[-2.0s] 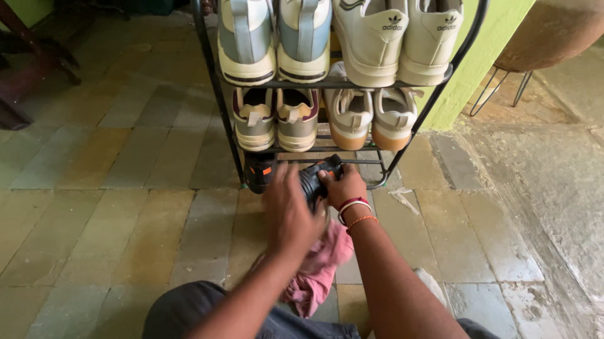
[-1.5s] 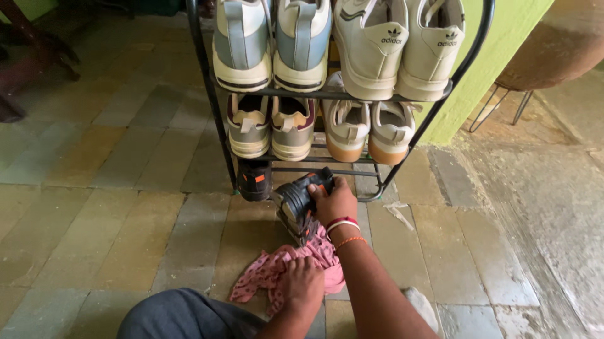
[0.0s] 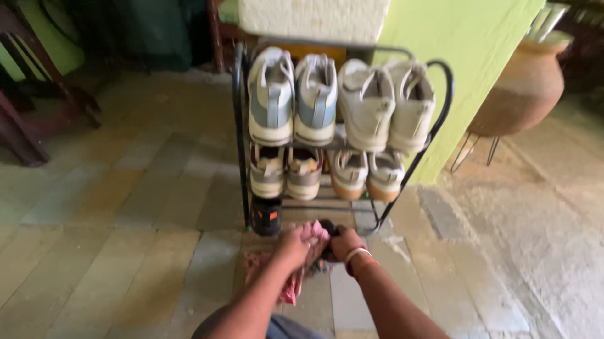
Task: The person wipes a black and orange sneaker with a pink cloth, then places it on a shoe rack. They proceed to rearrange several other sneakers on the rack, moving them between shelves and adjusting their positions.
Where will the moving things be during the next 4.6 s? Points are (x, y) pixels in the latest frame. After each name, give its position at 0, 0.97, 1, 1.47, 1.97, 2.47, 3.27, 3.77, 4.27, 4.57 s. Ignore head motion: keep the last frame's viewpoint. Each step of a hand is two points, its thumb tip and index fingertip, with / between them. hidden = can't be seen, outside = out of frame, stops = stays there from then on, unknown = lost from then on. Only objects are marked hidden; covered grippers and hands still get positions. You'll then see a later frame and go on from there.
black and orange sneaker: (326, 241) (319, 272) (316, 275) (322, 269) (328, 264) (347, 272) (338, 282) (328, 258) (334, 258) (343, 254)
pink cloth: (288, 261) (297, 297) (296, 303) (294, 294) (296, 307) (317, 299) (322, 302) (323, 301) (323, 299) (325, 295)
left hand: (317, 238)/(310, 228) (333, 256)/(330, 242) (331, 255)/(328, 240) (283, 274)/(283, 258) (309, 284)/(310, 272) (322, 295)/(328, 290) (316, 284)/(335, 288) (308, 279)/(328, 282) (313, 289)/(320, 287) (316, 294)/(322, 288)
right hand: (328, 240)/(330, 235) (325, 255)/(322, 260) (321, 260)/(318, 264) unknown

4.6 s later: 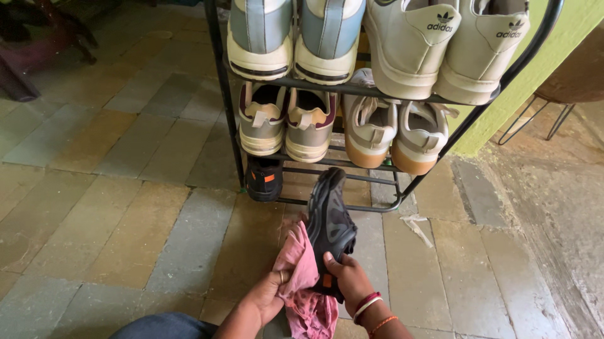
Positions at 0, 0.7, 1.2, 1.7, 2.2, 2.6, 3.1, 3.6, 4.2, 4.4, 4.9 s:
black and orange sneaker: (329, 231) (332, 232) (331, 236) (338, 252) (332, 259) (339, 256) (335, 264) (320, 282) (337, 235) (332, 215) (318, 192)
pink cloth: (302, 276) (290, 266) (282, 264) (282, 267) (279, 259) (280, 267) (262, 247) (280, 250) (270, 269) (263, 259) (263, 259)
left hand: (293, 272)/(302, 265) (285, 261)/(295, 265) (276, 257)/(289, 266) (279, 269)/(277, 264) (274, 260)/(287, 276) (267, 263)/(265, 259) (268, 250)/(264, 234) (289, 261)/(297, 247) (259, 265)/(253, 260) (283, 259)/(257, 234) (282, 242)/(254, 210)
right hand: (326, 252)/(318, 256) (302, 278)/(304, 269) (298, 292)/(307, 288) (306, 284)/(308, 288) (304, 305)/(312, 302) (306, 283)/(316, 291) (333, 273)/(334, 271) (326, 292)/(325, 293) (337, 257)/(345, 248) (334, 225)/(338, 213) (313, 204)/(324, 184)

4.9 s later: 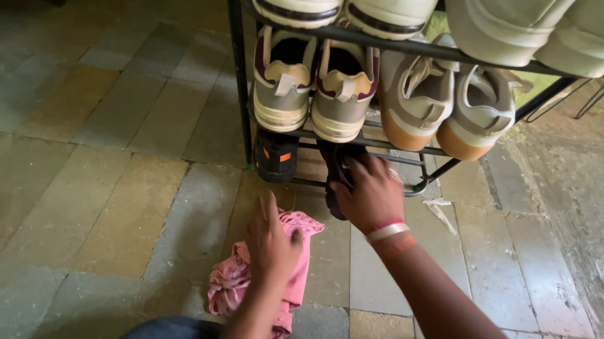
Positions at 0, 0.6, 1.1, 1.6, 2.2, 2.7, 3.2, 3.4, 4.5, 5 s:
black and orange sneaker: (277, 157) (288, 154) (283, 152) (284, 155) (338, 155) stops
black and orange sneaker: (342, 174) (340, 167) (315, 156) (312, 157) (341, 164) stops
black metal shoe rack: (382, 66) (382, 66) (382, 66) (382, 66) (382, 66) (382, 66) (382, 66) (382, 66) (384, 79) (393, 75)
left hand: (298, 228)/(267, 191) (293, 169)/(280, 133) (283, 162)/(276, 146) (285, 185)/(270, 138) (289, 153)/(276, 101) (305, 157)/(303, 81) (270, 97)/(238, 53) (251, 71)/(228, 51) (248, 60)/(241, 66) (337, 122)/(332, 66)
right hand: (337, 189)/(352, 166) (346, 189)/(355, 175) (320, 173)/(332, 144) (300, 196)/(302, 147) (431, 170)/(448, 135) (415, 171)/(448, 101) (509, 125)/(528, 100) (523, 108)/(550, 86) (521, 95)/(535, 91) (426, 147)/(461, 92)

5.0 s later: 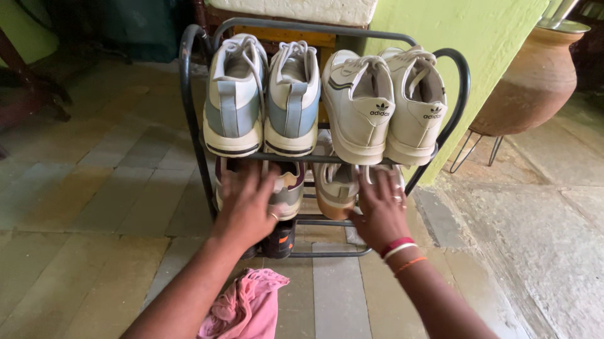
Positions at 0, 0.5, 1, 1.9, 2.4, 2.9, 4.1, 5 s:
white sneaker with gum sole: (385, 184) (385, 184) (381, 186) (383, 194) (384, 287) (348, 297) (356, 219) (356, 219)
white sneaker with gum sole: (336, 188) (336, 188) (336, 188) (336, 188) (336, 188) (336, 188) (336, 188) (350, 287)
left hand: (277, 203)/(266, 166) (281, 194)/(278, 174) stops
right hand: (349, 212)/(362, 171) (335, 214)/(347, 179) (339, 220)/(346, 189) (364, 213)/(369, 181) outside/(378, 308) outside/(344, 302) (340, 232)/(354, 218) outside/(391, 332)

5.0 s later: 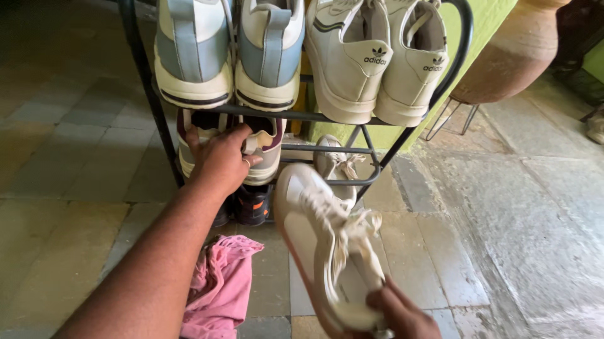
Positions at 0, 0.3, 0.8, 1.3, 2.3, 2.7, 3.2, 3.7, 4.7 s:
white sneaker with gum sole: (330, 250) (328, 287) (303, 207) (301, 176) (321, 195) stops
grey and maroon sneaker: (262, 151) (262, 151) (262, 151) (262, 151) (263, 153) (281, 156) (360, 159) (368, 157) (368, 157)
grey and maroon sneaker: (200, 143) (200, 143) (200, 143) (200, 143) (202, 146) (202, 147) (204, 146) (216, 145) (304, 147)
left hand: (260, 158)/(254, 133) (261, 159)/(255, 135) (258, 159)/(253, 134) (259, 161)/(254, 135) (246, 168)/(246, 127) (252, 174)/(242, 122) (248, 176)/(246, 130) (228, 154)/(208, 114) (315, 162)/(310, 144)
right hand: (360, 315)/(371, 291) (349, 332)/(356, 304) (300, 245)/(311, 230) (293, 215)/(308, 201) (248, 174)/(266, 127) (267, 174)/(301, 137) (353, 179)/(386, 148) (361, 208)/(406, 173) (355, 211)/(388, 174)

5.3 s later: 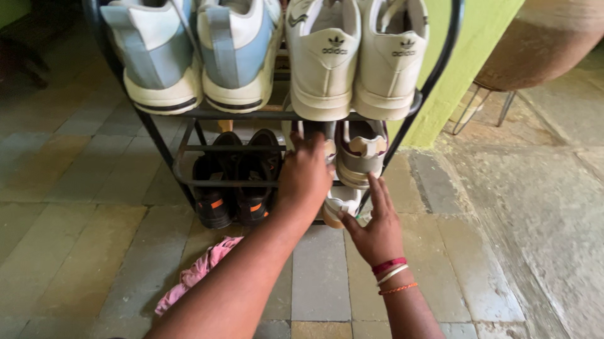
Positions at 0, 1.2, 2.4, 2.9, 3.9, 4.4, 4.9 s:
blue and white sneaker: (156, 55) (164, 27) (189, 191) (200, 141) stops
blue and white sneaker: (238, 54) (238, 54) (238, 54) (238, 54) (238, 54) (239, 38) (243, 40)
left hand: (330, 165)/(316, 133) (163, 22)/(120, 2) (165, 196)/(149, 191) (197, 139)/(177, 129) (192, 154)/(157, 98) (187, 133)/(187, 107) (187, 130)/(183, 105)
right hand: (338, 213)/(372, 171) (334, 219)/(373, 176) (330, 226)/(366, 178) (326, 226)/(365, 178) (280, 182)/(293, 128) (212, 92)/outside (216, 62)/(242, 23)

